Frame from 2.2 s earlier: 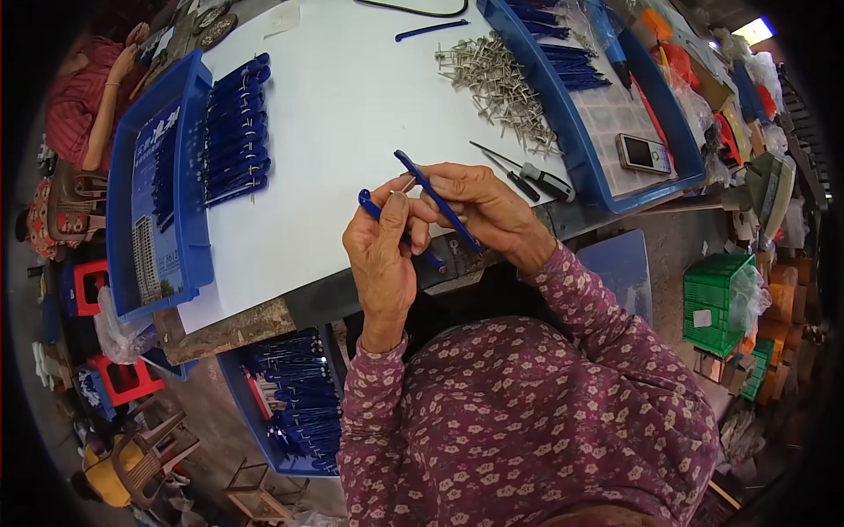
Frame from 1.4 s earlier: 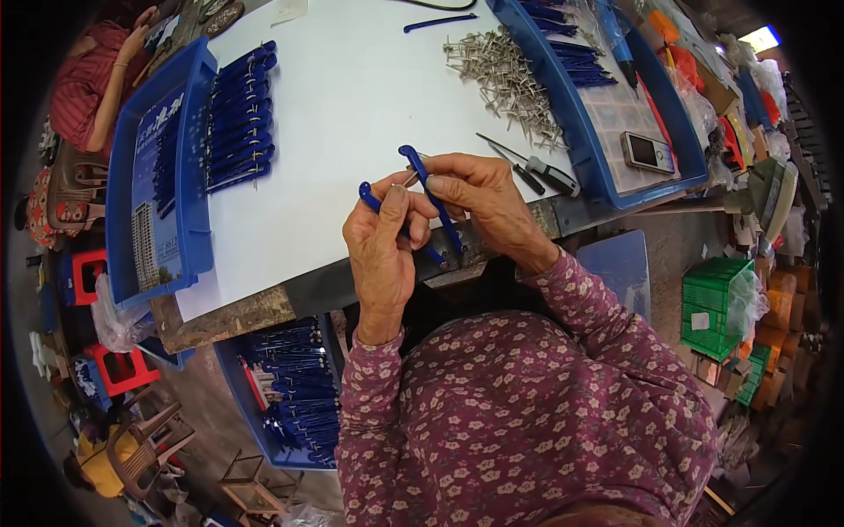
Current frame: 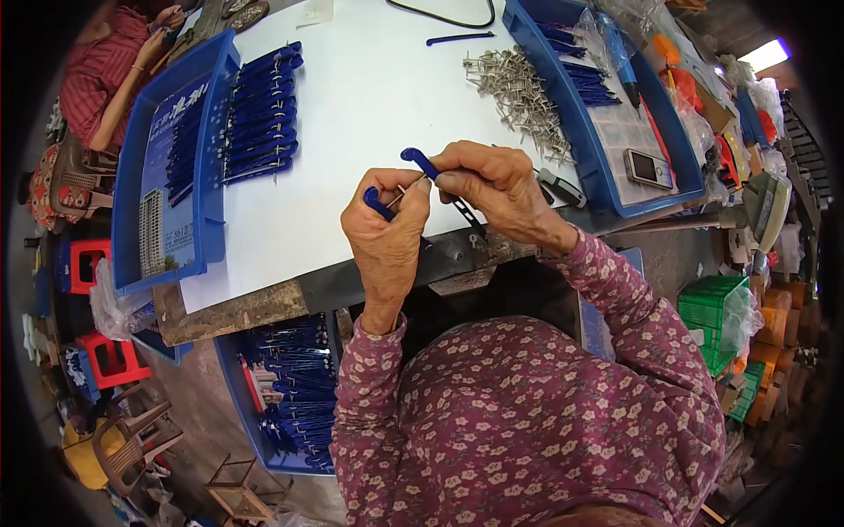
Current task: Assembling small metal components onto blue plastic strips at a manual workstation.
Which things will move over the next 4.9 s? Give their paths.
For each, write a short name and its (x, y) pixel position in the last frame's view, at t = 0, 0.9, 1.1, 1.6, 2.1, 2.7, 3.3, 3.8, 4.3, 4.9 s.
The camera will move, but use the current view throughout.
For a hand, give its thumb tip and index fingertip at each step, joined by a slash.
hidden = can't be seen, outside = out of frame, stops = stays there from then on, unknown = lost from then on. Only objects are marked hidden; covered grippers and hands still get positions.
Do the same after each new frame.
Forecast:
blue plastic strip: (390, 215) (406, 202) (406, 203) (404, 203) (416, 211) (410, 179) (416, 152) (423, 155) (441, 171) (406, 158)
blue plastic strip: (446, 188) (462, 178) (459, 177) (452, 178) (465, 191) (487, 188) (433, 114) (435, 125) (473, 135) (458, 126)
metal pin with thumbwheel: (401, 194) (411, 176) (408, 176) hidden hidden (427, 176) (427, 150) hidden hidden (430, 148)
left hand: (421, 180)/(418, 183) (430, 161)/(428, 164) (429, 160)/(425, 162) (423, 160)/(426, 160) (433, 167)/(435, 166) (454, 166)/(452, 173) (449, 145)/(442, 151) (442, 149)/(437, 152) (456, 152)/(457, 143) (448, 148)/(444, 132)
right hand: (441, 181)/(430, 174) (449, 161)/(439, 165) (447, 161)/(428, 157) (447, 163)/(429, 156) (466, 171)/(447, 147) (473, 171)/(464, 153) (444, 115)/(461, 154) (446, 120)/(462, 158) (454, 118)/(504, 145) (445, 96)/(507, 155)

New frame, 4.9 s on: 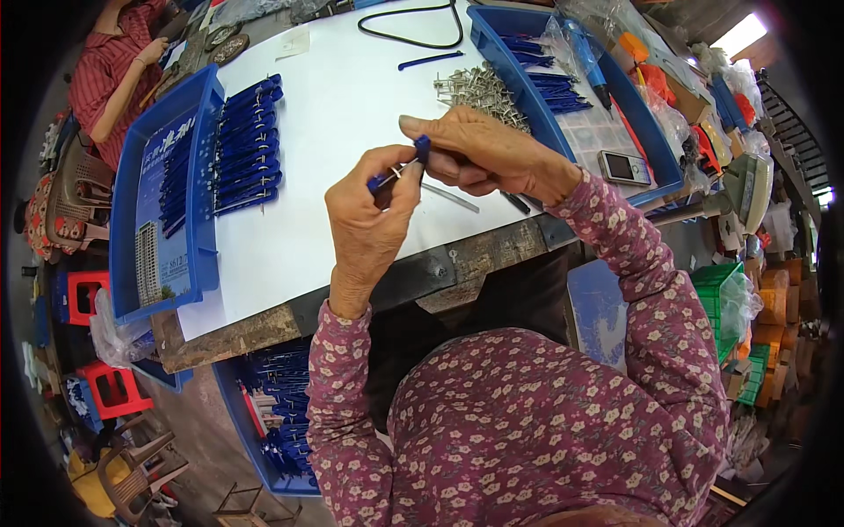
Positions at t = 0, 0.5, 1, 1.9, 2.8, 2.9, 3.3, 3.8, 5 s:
blue plastic strip: (378, 183) (359, 206) (363, 174) (313, 177) (320, 190) (318, 191) (329, 196) (319, 183) (400, 207)
blue plastic strip: (422, 149) (409, 191) (408, 114) (375, 174) (336, 120) (367, 173) (373, 192) (371, 208) (435, 193)
metal pin with thumbwheel: (400, 171) (391, 172) (382, 173) (333, 169) (328, 168) (326, 166) hidden hidden (399, 169)
left hand: (416, 170)/(412, 155) (382, 170)/(386, 166) (404, 167)/(402, 170) (356, 160)/(353, 160) (350, 160)/(347, 160) (348, 159)/(345, 157) (345, 163)/(341, 157) (327, 187)/(331, 188) (398, 189)/(407, 162)
right hand: (407, 121)/(472, 171) (416, 175)/(389, 146) (415, 151)/(419, 166) (370, 122)/(390, 177) (397, 87)/(347, 136) (395, 140)/(376, 175) (385, 201)/(381, 218) (361, 225)/(371, 226) (428, 168)/(413, 190)

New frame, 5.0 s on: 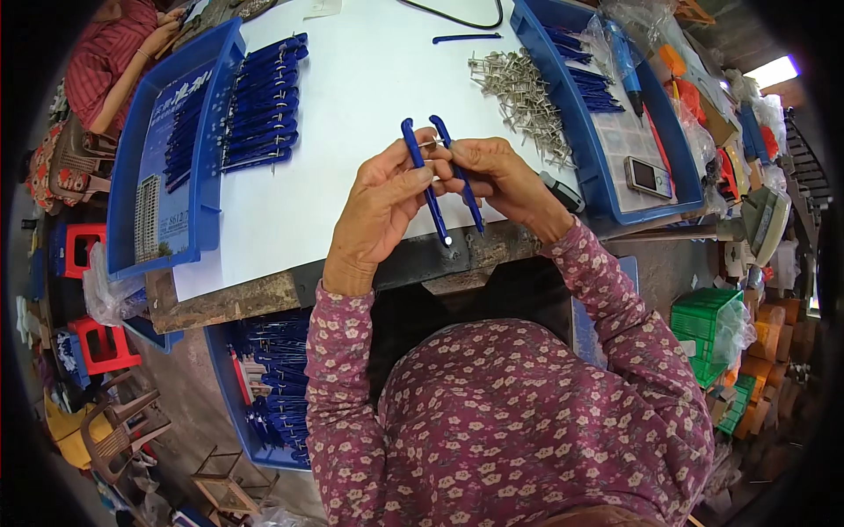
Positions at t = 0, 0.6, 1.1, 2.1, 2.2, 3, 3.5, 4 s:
blue plastic strip: (425, 182) (420, 202) (402, 219) (375, 218) (374, 217) (376, 218) (375, 224) (375, 215)
blue plastic strip: (462, 173) (460, 190) (434, 228) (405, 220) (404, 219) (406, 219) (402, 224) (401, 215)
metal pin with thumbwheel: (429, 142) (431, 162) (427, 199) (395, 200) (394, 200) (396, 199) (394, 203) (393, 192)
left hand: (427, 163)/(437, 136) (424, 186)/(436, 156) (429, 265)/(415, 229) (403, 255)/(392, 246) (403, 255)/(392, 246) (404, 252)/(395, 246) (401, 254)/(392, 248) (403, 246)/(392, 241)
right hand: (459, 146)/(439, 166) (458, 168)/(446, 178) (436, 223)/(430, 215) outside outside outside outside outside

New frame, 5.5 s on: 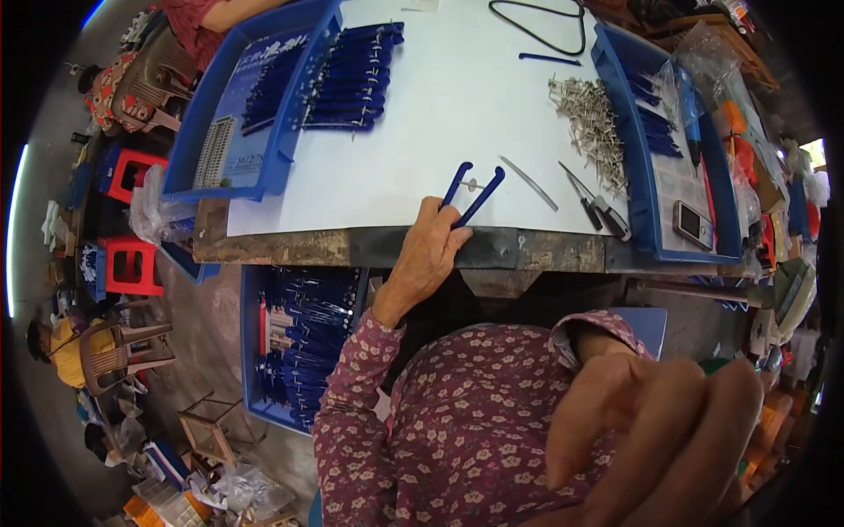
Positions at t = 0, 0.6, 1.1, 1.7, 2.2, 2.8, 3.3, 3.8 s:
blue plastic strip: (446, 200) (451, 199) (445, 199) (453, 196) (450, 202) (453, 196) (454, 230) (444, 238)
blue plastic strip: (475, 207) (479, 205) (471, 207) (479, 206) (477, 213) (481, 207) (472, 258) (461, 261)
metal pin with thumbwheel: (472, 184) (476, 184) (471, 184) (479, 181) (477, 189) (479, 185) (483, 239) (483, 242)
left hand: (470, 232)/(461, 218) (471, 231)/(460, 224) (469, 230)/(458, 224) (472, 229)/(460, 224) (468, 235)/(458, 226) (469, 232)/(461, 223) (446, 265)/(449, 251) (433, 268)/(432, 256)

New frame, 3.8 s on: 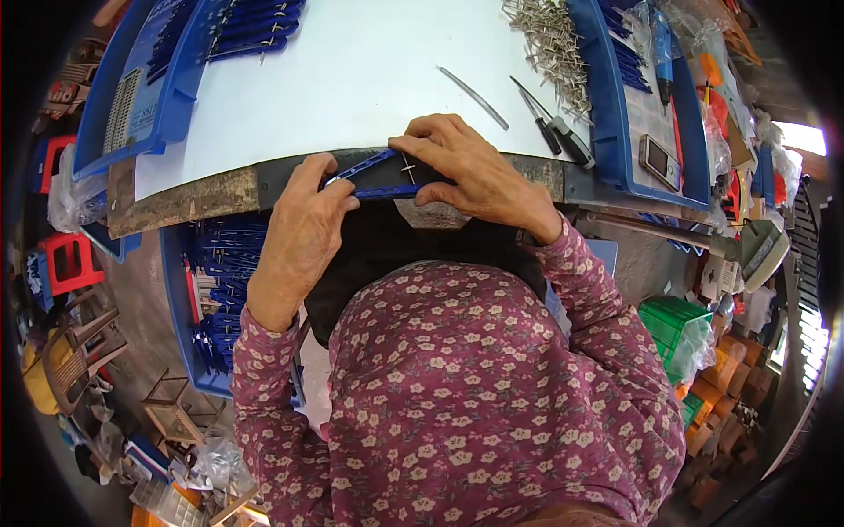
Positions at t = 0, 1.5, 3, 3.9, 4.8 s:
blue plastic strip: (361, 166) (354, 160) (267, 186) (288, 188) (378, 165)
blue plastic strip: (384, 191) (363, 191) (275, 209) (298, 208) (380, 184)
metal pin with thumbwheel: (409, 167) (392, 170) (301, 187) (323, 188) (414, 172)
left hand: (351, 203)/(349, 189) (314, 195)/(314, 188) (233, 221)/(234, 216) (247, 225)/(252, 214) (335, 191)/(338, 176)
right hand: (419, 199)/(392, 140) (415, 202)/(395, 139) (331, 201)/(308, 175) (344, 206)/(328, 170) (432, 190)/(419, 152)

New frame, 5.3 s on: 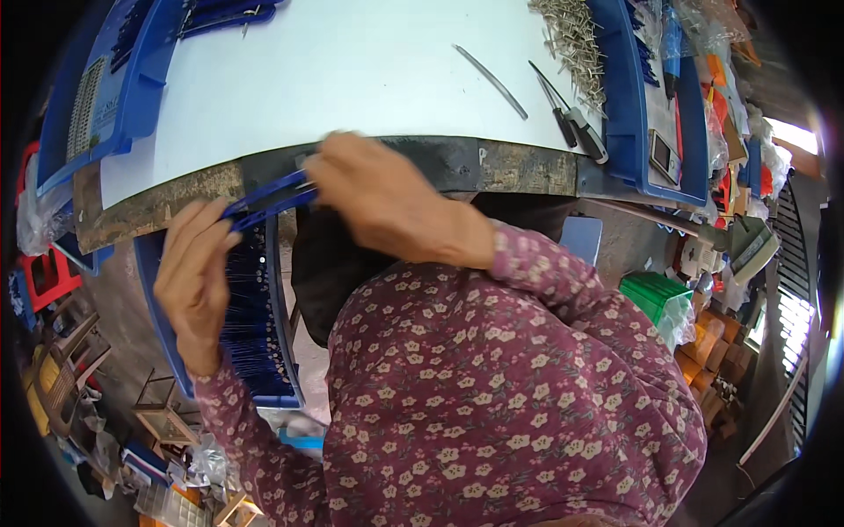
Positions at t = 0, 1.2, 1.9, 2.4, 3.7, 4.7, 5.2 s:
blue plastic strip: (268, 191) (359, 165) (280, 172) (249, 171) (283, 212) (291, 204) (290, 215)
blue plastic strip: (277, 209) (361, 182) (281, 185) (249, 182) (293, 207) (300, 201) (299, 212)
metal pin with thumbwheel: (306, 187) (402, 169) (320, 173) (285, 173) (270, 180) (279, 160) (280, 178)
left hand: (223, 235)/(224, 225) (307, 195)/(310, 170) (227, 199)/(233, 176) (201, 202)/(212, 169) (311, 240)/(307, 219) (317, 232)/(309, 205) (321, 245)/(316, 224)
right hand: (330, 198)/(313, 173) (421, 183)/(413, 153) (340, 184)/(329, 161) (299, 180)/(299, 164) (305, 161)/(289, 152) (272, 179)/(314, 188) (276, 213)/(278, 200)

